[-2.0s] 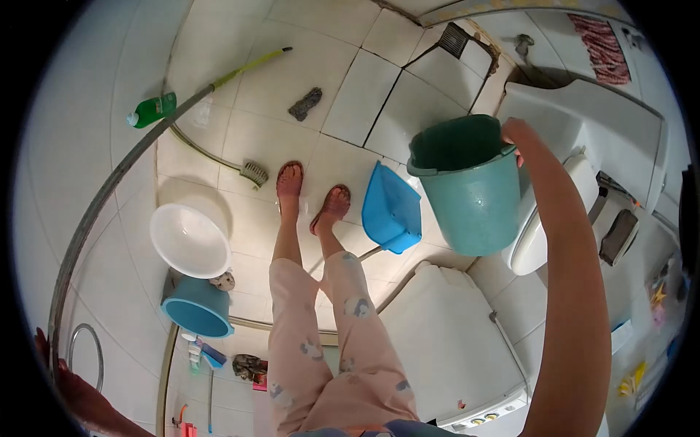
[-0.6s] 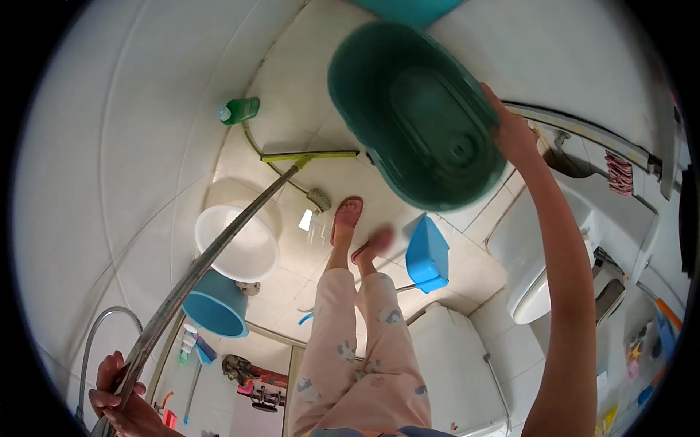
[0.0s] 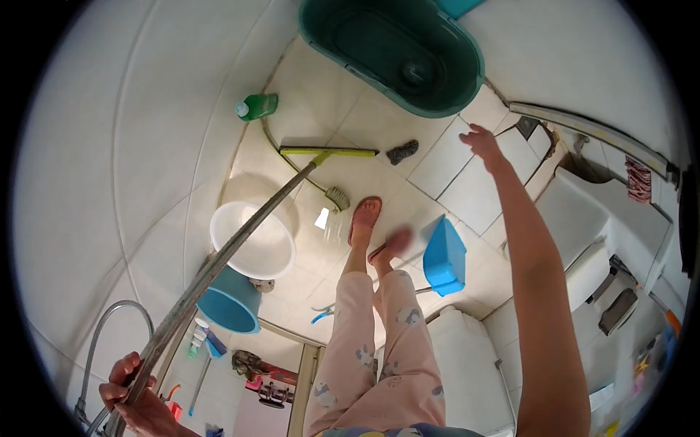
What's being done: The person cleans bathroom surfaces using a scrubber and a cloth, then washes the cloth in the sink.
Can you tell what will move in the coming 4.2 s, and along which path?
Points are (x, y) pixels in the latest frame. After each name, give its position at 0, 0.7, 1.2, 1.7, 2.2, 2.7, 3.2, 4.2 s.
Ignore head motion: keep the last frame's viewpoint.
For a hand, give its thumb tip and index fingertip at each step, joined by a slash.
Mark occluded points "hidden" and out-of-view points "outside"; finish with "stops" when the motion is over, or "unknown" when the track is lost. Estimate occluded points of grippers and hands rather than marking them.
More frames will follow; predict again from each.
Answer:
long-handled green squeegee: (227, 251) (148, 155) (218, 100) (311, 43) stops
blue long-handled dustpan: (444, 258) (444, 258) (444, 258) (444, 258) (444, 258) (457, 261) (445, 264) (360, 189)
pale green long-handled brush: (297, 168) (297, 168) (297, 168) (297, 168) (297, 168) (297, 168) (297, 168) (247, 261)
left hand: (111, 396)/(118, 381) (55, 278)/(68, 238) (105, 349)/(93, 239) (118, 67)/(109, 54) (325, 313)/(326, 301) (288, 299)/(288, 292) (274, 194)/(282, 185) (246, 272)/(246, 266)
right hand: (462, 135)/(467, 121) (464, 282)/(462, 272) (462, 361)/(461, 351) (387, 372)/(387, 365) (372, 325)/(377, 319) (368, 304)/(381, 299) (377, 323)/(380, 319) (358, 316)/(364, 307)

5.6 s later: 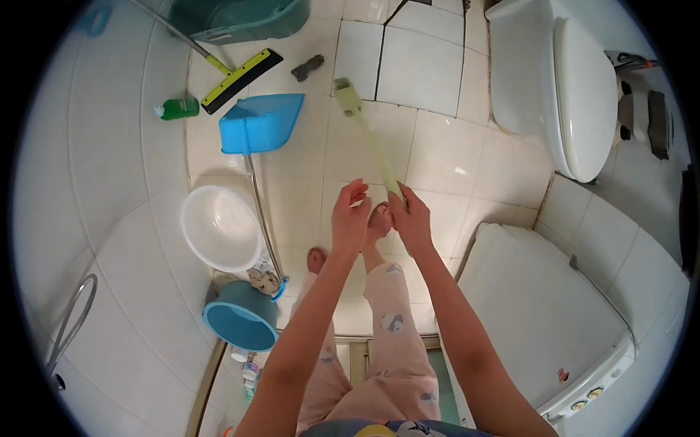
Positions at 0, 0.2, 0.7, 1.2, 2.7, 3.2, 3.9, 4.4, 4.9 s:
pale green long-handled brush: (374, 151) (338, 113) (354, 52) (381, 32) (591, 179) (595, 188) stops
dark grey scouring pad: (307, 68) (307, 68) (345, 14) outside stops
left hand: (367, 200)/(361, 182) (342, 182)/(336, 166) (312, 122)/(313, 114) (336, 104)/(339, 94) (605, 186)/(605, 185) (615, 195)/(614, 193) (605, 186)/(604, 184) (475, 228)/(468, 212) (307, 386)/(304, 375)
right hand: (391, 196)/(393, 184) (350, 140)/(352, 133) (355, 59)/(361, 56) (383, 38)/(390, 34) (600, 191)/(602, 184) (613, 202)/(610, 195) (595, 208)/(591, 199) (563, 261)/(562, 248) (557, 336)/(558, 324)

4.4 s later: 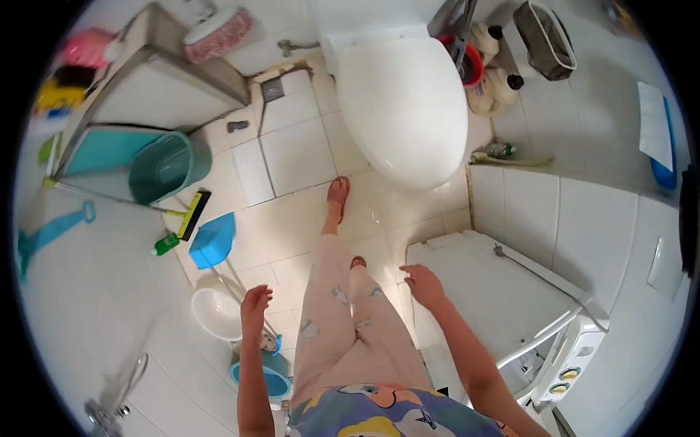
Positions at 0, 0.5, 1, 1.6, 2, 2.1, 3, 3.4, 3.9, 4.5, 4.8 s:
round blue basin: (268, 377) (268, 377) (268, 377) (268, 377) (268, 377) (263, 371) (227, 365) (152, 255) (152, 190) (148, 209) (150, 205)
left hand: (266, 295)/(266, 287) (261, 391)/(260, 386) (287, 424)/(286, 419) (299, 414)/(298, 411) (281, 377)/(282, 374) (281, 374)/(284, 370) (265, 386)/(269, 382) (188, 315)/(191, 306) (228, 323)/(228, 316) (240, 333)/(240, 326) (252, 350)/(252, 344)
right hand: (409, 280)/(405, 269) (428, 345)/(424, 334) (317, 382)/(309, 373) (262, 366)/(261, 359) (260, 380)/(260, 378) (268, 385)/(268, 383) (247, 374)/(255, 363) (188, 270)/(190, 266) (157, 195)/(163, 196) (166, 230)/(175, 232) (223, 316)/(226, 312)

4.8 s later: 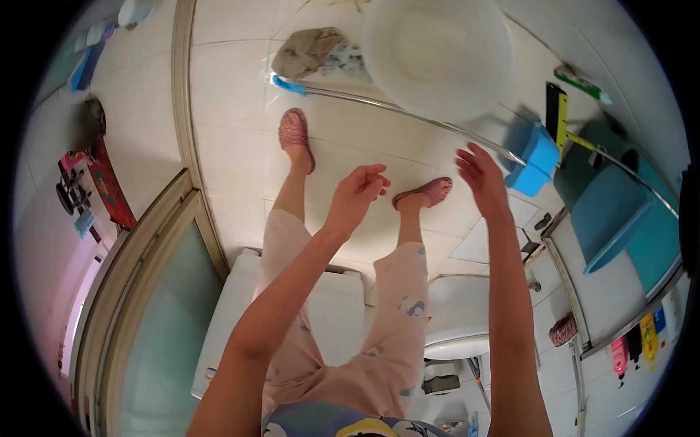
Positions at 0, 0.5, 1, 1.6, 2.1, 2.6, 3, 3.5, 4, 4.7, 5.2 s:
brown rag: (307, 54) (307, 54) (279, 19) hidden hidden hidden outside stops
white patterned cloth: (349, 60) (342, 57) (333, 61) (332, 49) (357, 66) (385, 87) (410, 110) (475, 268) (513, 295) (535, 312) (535, 320)
left hand: (379, 181)/(384, 169) (265, 67)/(264, 59) (270, 32)/(265, 33) (303, 13)/(304, 19) (328, 58)/(323, 50) (334, 63)/(328, 54) (406, 121)/(403, 114) (492, 256)/(495, 242) (532, 335)/(538, 325) (547, 298)/(548, 300) (531, 325)/(527, 321)
right hand: (477, 154)/(469, 145) (338, 66)/(353, 48) (329, 59)/(345, 61) (349, 33)/(350, 34) (369, 51)/(358, 52) (396, 65)/(380, 67) (436, 102)/(421, 90) (488, 263)/(489, 247) (528, 335)/(530, 327) (541, 313)/(540, 309) (535, 324)/(537, 317)

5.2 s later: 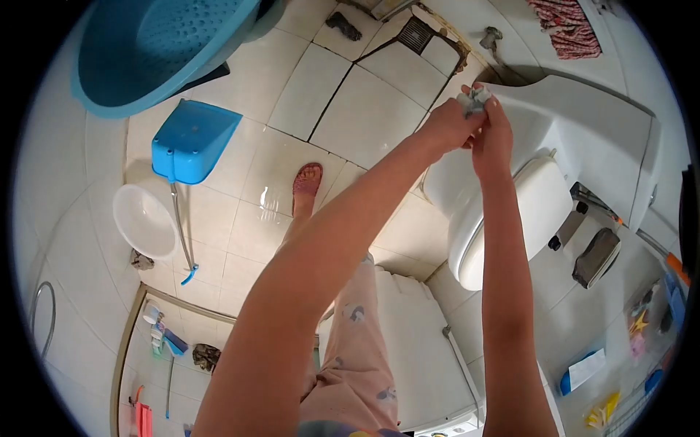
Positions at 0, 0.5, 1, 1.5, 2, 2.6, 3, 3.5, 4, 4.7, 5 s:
white patterned cloth: (474, 102) (560, 242) (618, 418) hidden (664, 294) (643, 191) (625, 304) (625, 194) outside outside outside
left hand: (482, 117)/(475, 122) (560, 258)/(556, 251) unknown
right hand: (488, 101)/(475, 88) (575, 228)/(565, 209) unknown

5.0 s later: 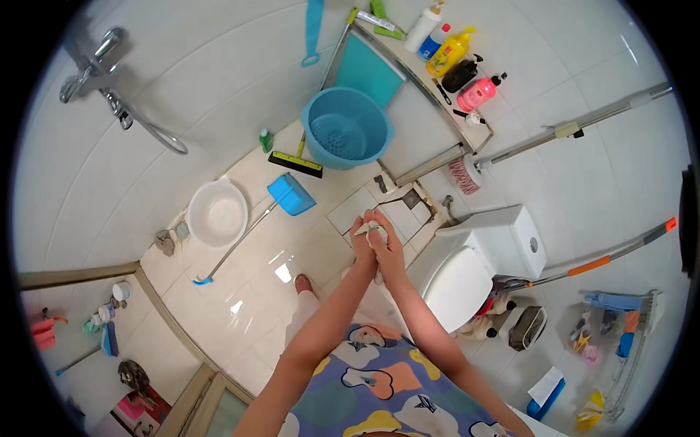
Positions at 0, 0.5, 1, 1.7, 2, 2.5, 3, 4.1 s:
white patterned cloth: (373, 229) (419, 162) (397, 107) (410, 74) (435, 103) (465, 144) (471, 157) (476, 136)
left hand: (365, 213)/(373, 214) (415, 160)/(421, 171) (390, 112)/(400, 118) (380, 118)/(386, 120) (399, 128)/(405, 131) (417, 131)/(420, 134) (465, 129)/(472, 119) (473, 123)/(482, 113)
right hand: (372, 233)/(373, 217) (419, 164)/(417, 157) (403, 109)/(397, 100) (414, 84)/(405, 81) (437, 114)/(430, 109) (466, 154)/(462, 150) (479, 156)/(477, 151) (482, 136)/(481, 131)

